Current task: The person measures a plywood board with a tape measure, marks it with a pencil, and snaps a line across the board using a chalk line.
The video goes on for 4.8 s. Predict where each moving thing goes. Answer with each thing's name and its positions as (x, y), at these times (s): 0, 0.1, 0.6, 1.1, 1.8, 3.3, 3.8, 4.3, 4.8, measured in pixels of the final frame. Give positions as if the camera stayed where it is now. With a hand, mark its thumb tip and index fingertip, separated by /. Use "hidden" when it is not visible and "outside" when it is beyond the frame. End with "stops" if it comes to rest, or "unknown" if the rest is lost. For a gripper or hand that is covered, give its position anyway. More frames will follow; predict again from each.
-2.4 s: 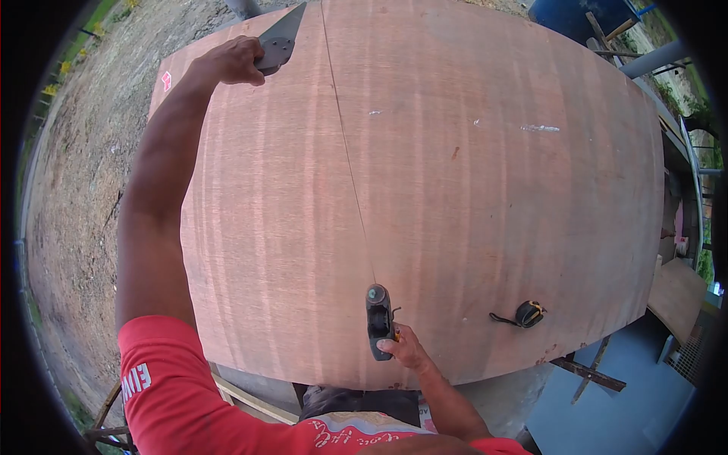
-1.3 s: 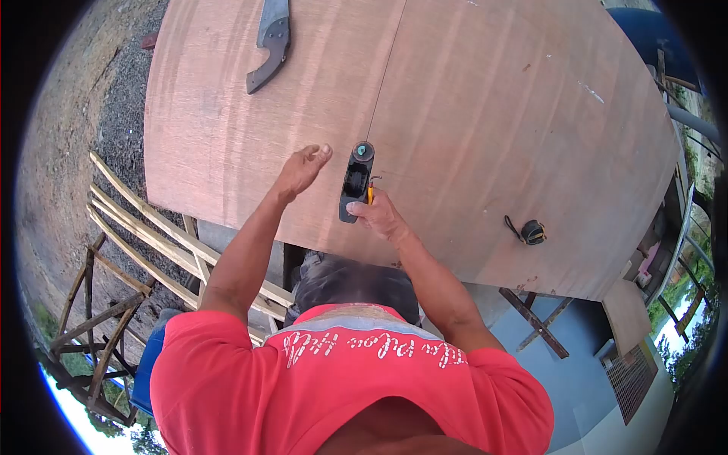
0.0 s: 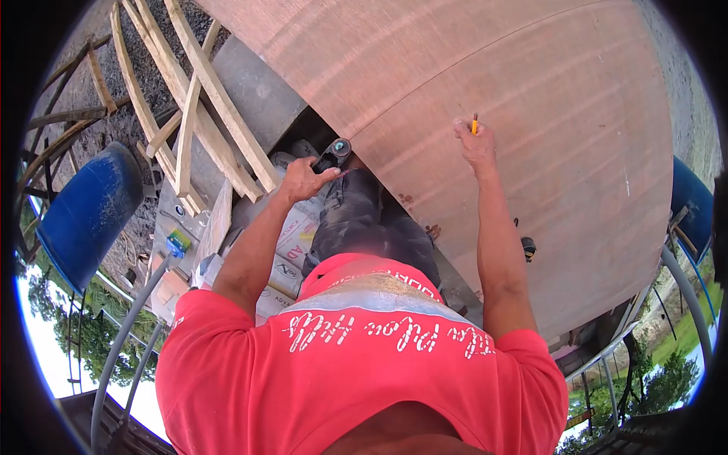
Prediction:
black chalk line reel: (331, 158) (330, 160) (323, 149) (321, 146) (323, 145) (318, 154) stops
yellow pencil: (474, 124) (471, 113) (462, 66) (466, 68) (468, 67) (535, 19) (540, 11) outside (543, 119)
left hand: (335, 171)/(317, 171) (334, 174)/(314, 173) (328, 164)/(305, 155) (324, 161)/(305, 151) (326, 158)/(307, 148) (325, 166)/(311, 150) (326, 165)/(315, 148) (324, 164)/(312, 147) (321, 172)/(307, 157)
right hand: (455, 122)/(454, 128) (452, 110)/(452, 116) (442, 69)/(450, 79) (447, 71)/(458, 80) (449, 71)/(459, 82) (523, 23)/(532, 35) (533, 18)/(540, 26) (552, 2)/(560, 14) (532, 121)/(535, 136)

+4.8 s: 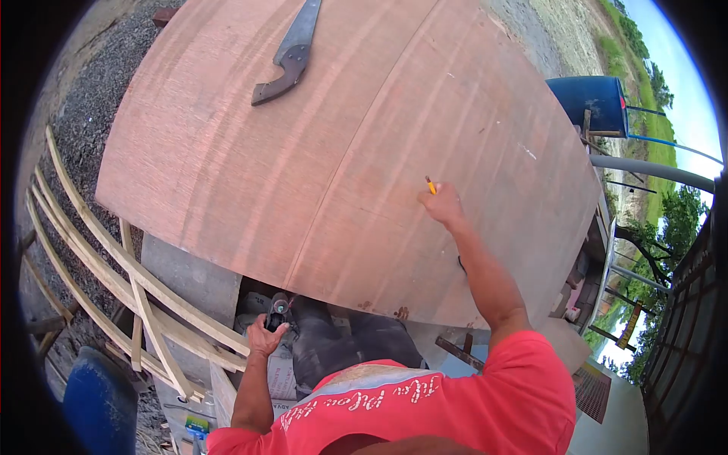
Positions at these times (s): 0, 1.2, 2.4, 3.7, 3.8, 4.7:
hand saw with dark handle: (297, 45) (297, 45) (304, 35) (444, 4) (444, 6) (388, 169)
black chalk line reel: (276, 313) (479, 313) (629, 235) (696, 186) (691, 188) (455, 257)
yellow pencil: (431, 185) (506, 334) (641, 265) hidden hidden hidden
left hand: (286, 326)/(268, 319) (485, 311)/(451, 319) (308, 107)/(288, 77) (445, 28)/(439, 18) (445, 32)/(438, 21) (460, 242)/(449, 254)
right hand: (423, 194)/(432, 203) (503, 329)/(507, 324) (638, 261)/(619, 227) unknown

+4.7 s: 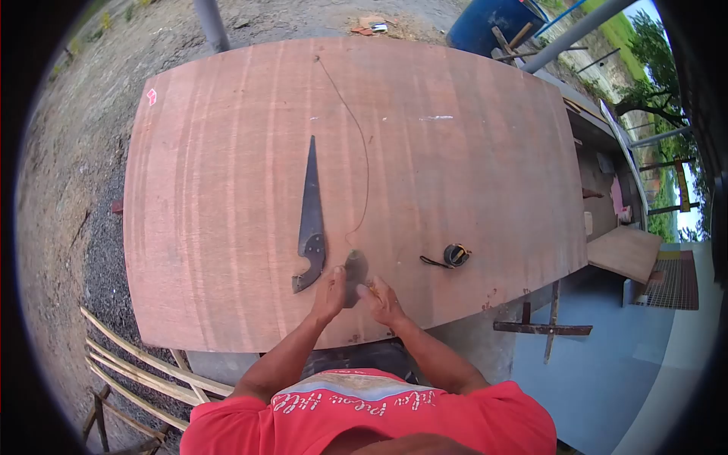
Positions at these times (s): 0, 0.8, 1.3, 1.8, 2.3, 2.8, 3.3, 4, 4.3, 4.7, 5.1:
black chalk line reel: (354, 278) (446, 361) (394, 375) (432, 366) (458, 392) (439, 425) outside outside outside outside outside
yellow pencil: hidden (443, 355) (428, 365) (446, 337) (456, 363) (443, 400) (453, 444) outside outside (495, 317) (534, 284)
left hand: (341, 267)/(353, 276) (432, 355)/(408, 335) (379, 379)/(379, 360) (421, 375)/(409, 358) (431, 391)/(420, 380) (422, 420)/(409, 413) outside outside outside outside outside
right hand: (357, 291)/(367, 286) (433, 361)/(433, 352) (412, 372)/(410, 358) (439, 342)/(438, 338) (453, 365)/(451, 363) (442, 401)/(440, 398) (448, 448)/(444, 449) outside outside (498, 325)/(501, 314) (530, 293)/(534, 292)

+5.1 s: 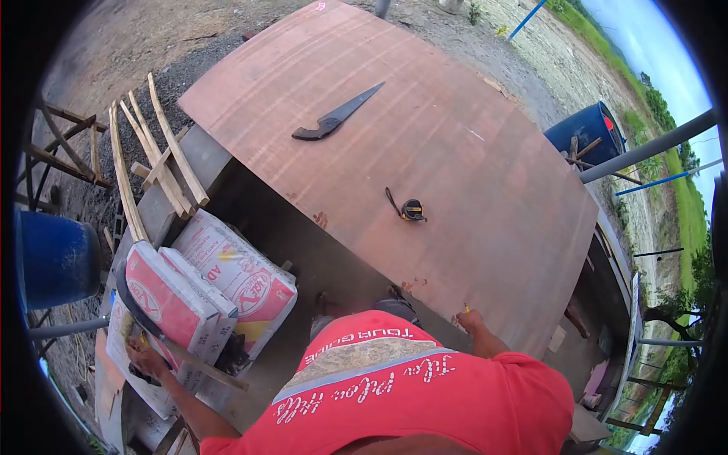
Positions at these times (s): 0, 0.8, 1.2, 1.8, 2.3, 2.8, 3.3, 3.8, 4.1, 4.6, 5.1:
black chalk line reel: (141, 366) (153, 397) stops
yellow pencil: (466, 309) hidden hidden hidden hidden (444, 286) (506, 242) (509, 294) (509, 333) (497, 295) (420, 216)
large plywood board: (421, 171) (423, 177) (397, 166) (408, 147) (386, 131) (395, 136) (432, 145) stops
left hand: (131, 336)/(125, 336) (301, 201)/(295, 209) (300, 192)/(297, 195) (282, 171)/(278, 178) (267, 140)/(260, 147) (321, 169)/(306, 170) (577, 105)/(584, 86) (687, 223)/(689, 207) (478, 399)/(470, 400) (459, 371)/(465, 384) (395, 329)/(400, 347)
right hand: (457, 315)/(462, 320) (473, 320)/(469, 324) (470, 311)/(465, 312) (486, 300)/(479, 298) (461, 273)/(455, 268) (440, 275)/(433, 275) (500, 246)/(501, 252) (506, 316)/(503, 312) (513, 345)/(513, 341) (502, 306)/(502, 307) (423, 220)/(431, 222)

